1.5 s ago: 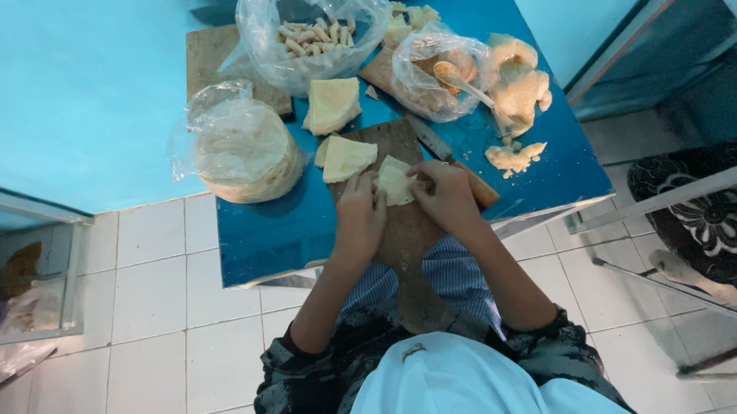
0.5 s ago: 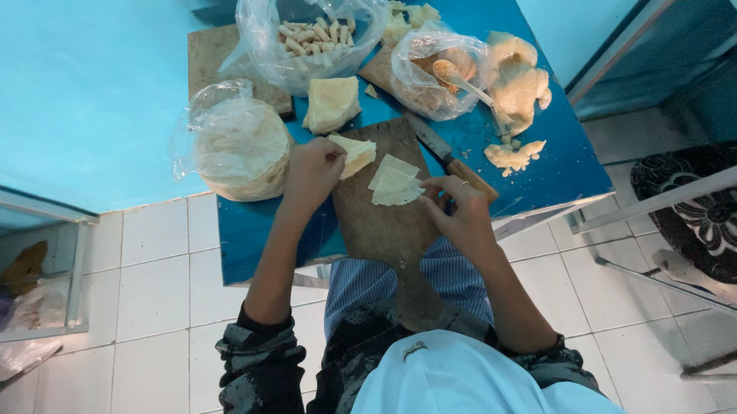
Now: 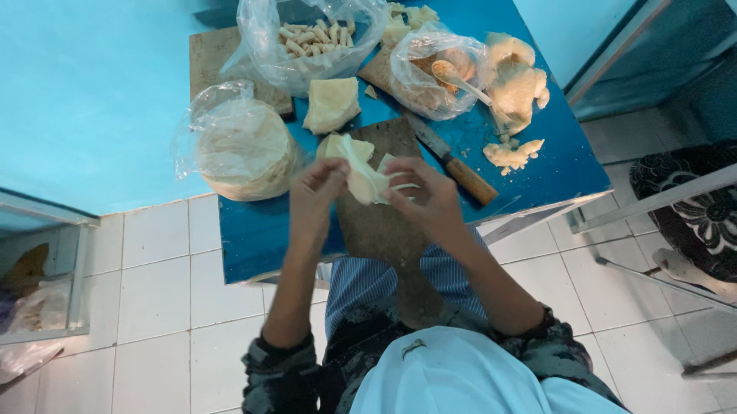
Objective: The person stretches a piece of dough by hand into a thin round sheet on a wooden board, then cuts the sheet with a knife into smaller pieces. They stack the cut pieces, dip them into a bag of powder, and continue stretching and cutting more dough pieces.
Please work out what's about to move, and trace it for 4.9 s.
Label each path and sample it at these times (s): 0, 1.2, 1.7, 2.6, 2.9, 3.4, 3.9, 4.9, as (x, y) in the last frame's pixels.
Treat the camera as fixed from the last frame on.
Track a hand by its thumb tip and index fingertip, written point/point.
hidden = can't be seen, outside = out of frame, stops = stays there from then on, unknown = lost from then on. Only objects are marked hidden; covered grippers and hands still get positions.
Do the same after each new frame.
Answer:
thin dough wrapper piece: (360, 175) (356, 190) (356, 190) (356, 190) (356, 190) (342, 190) (342, 204) (306, 216)
thin dough wrapper piece: hidden (405, 226) (401, 234) (404, 200) (402, 208) stops
left hand: (341, 171)/(345, 165) (413, 247)/(395, 209) (392, 226)/(396, 216) (384, 218)/(386, 213) (369, 218)/(369, 204) (332, 190)/(328, 187) (338, 194)/(327, 184) (376, 204)/(369, 197)
right hand: (387, 195)/(391, 168) (422, 227)/(427, 194) (420, 248)/(413, 204) (431, 213)/(428, 204) (438, 219)/(431, 210) (428, 222)/(425, 210) (342, 190)/(342, 179) (418, 192)/(413, 187)

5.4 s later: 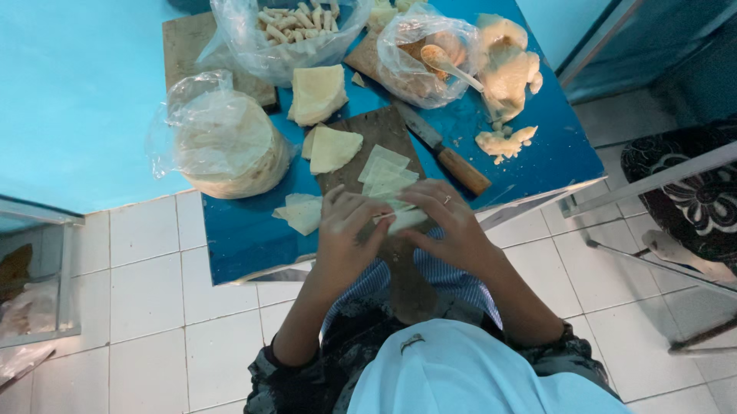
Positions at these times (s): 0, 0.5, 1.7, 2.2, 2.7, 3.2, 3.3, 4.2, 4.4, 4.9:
thin dough wrapper piece: (299, 213) (299, 213) (349, 208) (379, 209) (377, 206) (369, 209) (344, 191) (332, 188) (332, 188) (338, 189)
thin dough wrapper piece: (402, 216) (393, 192) (393, 213) (393, 213) (393, 213) (393, 213) (393, 213) hidden hidden hidden
thin dough wrapper piece: hidden hidden hidden hidden hidden (420, 198) (427, 201) (398, 216) (398, 221) (400, 223)
left hand: (387, 222)/(386, 214) (376, 204)/(378, 200) (340, 208)/(333, 199) (362, 207)/(361, 197) (392, 213)/(380, 198) (355, 205)/(355, 198) (338, 195)/(328, 175) (380, 229)/(385, 225) (380, 241)/(385, 229) (332, 180)/(330, 174)
right hand: (408, 233)/(409, 199) (420, 197)/(401, 185) (392, 206)/(379, 180) (397, 201)/(395, 187) (409, 205)/(401, 173) (436, 197)/(433, 163) (432, 201)/(428, 169) (424, 223)/(413, 211) (424, 229)/(409, 215) (442, 224)/(425, 211)

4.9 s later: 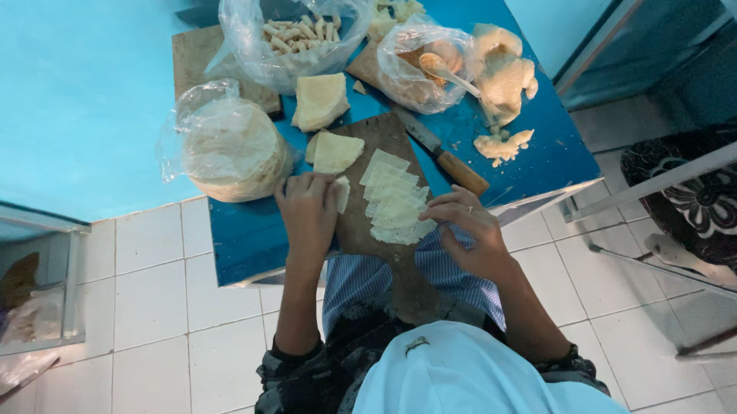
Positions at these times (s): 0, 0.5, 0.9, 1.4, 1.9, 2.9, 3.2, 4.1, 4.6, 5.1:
thin dough wrapper piece: (341, 194) (403, 233) (406, 236) (399, 235) (410, 237) stops
left hand: (335, 185)/(332, 179) (405, 229)/(400, 200) (395, 241)/(394, 203) (385, 233)/(376, 202) (400, 236)/(390, 216) (392, 244)/(389, 230) (395, 247)/(391, 232) stops
right hand: (443, 227)/(426, 214) (413, 231)/(411, 198) (417, 236)/(413, 205) (414, 236)/(418, 204) (523, 171)/(504, 150) (514, 181)/(501, 161) (438, 225)/(412, 213) (430, 214)/(403, 196) (433, 219)/(403, 204) (428, 217)/(405, 204)

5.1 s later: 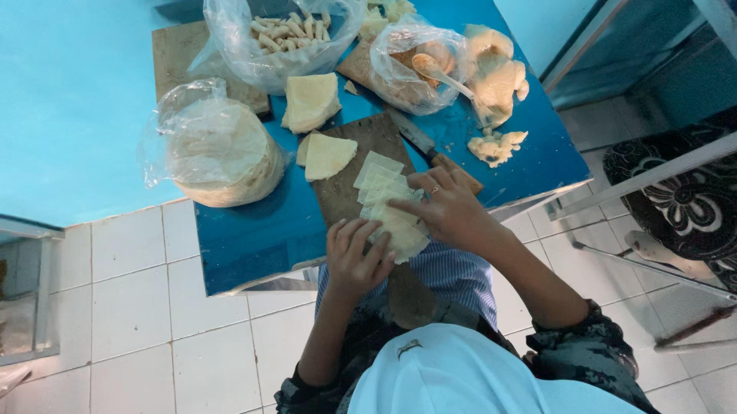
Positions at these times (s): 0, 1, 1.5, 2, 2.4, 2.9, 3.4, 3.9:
right hand: (419, 218)/(396, 205) (409, 194)/(376, 175) (509, 167)/(489, 150) (465, 170)/(453, 156) (410, 189)/(388, 176) (406, 185)/(378, 169) (410, 169)/(383, 158) (409, 166)/(379, 152)

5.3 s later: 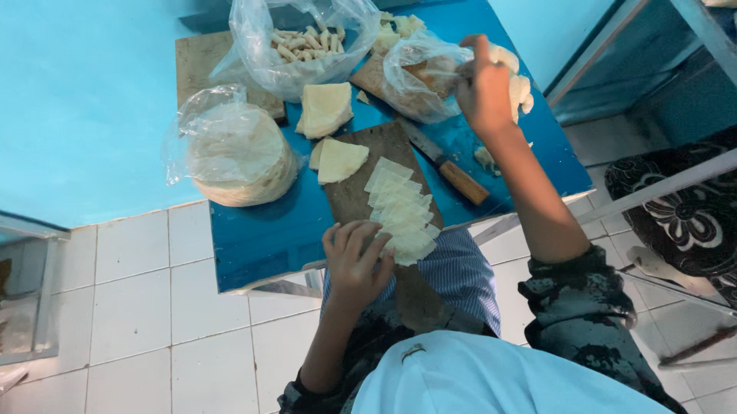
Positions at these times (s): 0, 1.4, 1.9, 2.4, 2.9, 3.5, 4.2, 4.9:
white plastic spoon: (454, 71) (425, 223) (413, 240) (415, 244) (436, 196) hidden hidden hidden
left hand: (389, 248)/(386, 238) (382, 252)/(376, 250) (377, 247)/(367, 234) (381, 252)/(366, 230) (382, 251)/(369, 227) (387, 248)/(376, 226) (395, 252)/(390, 235) (396, 257)/(396, 247)
right hand: (461, 78)/(464, 47) (461, 209)/(472, 172) (452, 245)/(467, 222) (454, 249)/(461, 240) (481, 208)/(513, 186) (448, 204)/(463, 172) (416, 252)/(434, 232) (412, 266)/(413, 247)

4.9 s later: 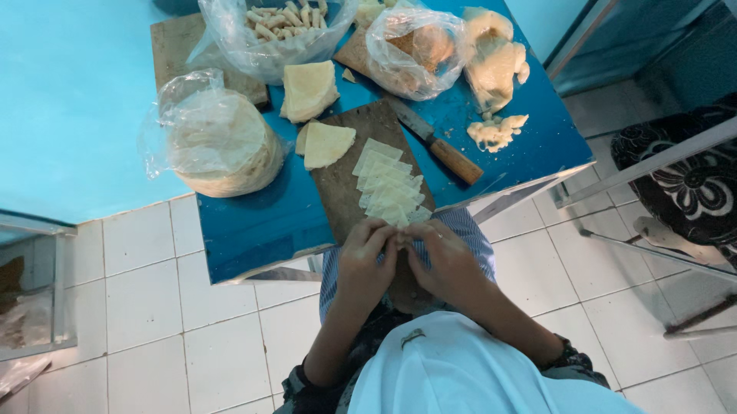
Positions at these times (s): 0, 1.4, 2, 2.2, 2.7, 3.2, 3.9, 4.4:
thin dough wrapper piece: (400, 229) (396, 225) (398, 226) (397, 226) (392, 223) (389, 210) (383, 199) (385, 210)
left hand: (393, 240)/(392, 230) (392, 238)/(390, 230) (384, 228)/(388, 220) (385, 226)/(386, 219) (384, 229)/(384, 221) (386, 224)/(385, 214) (371, 211)/(365, 192) (388, 213)/(362, 181)
right hand: (409, 248)/(409, 229) (406, 234)/(397, 209) (404, 226)/(396, 185) (400, 225)/(395, 182) (402, 227)/(391, 199) (400, 220)/(390, 199) (395, 202)/(398, 179) (397, 217)/(390, 175)

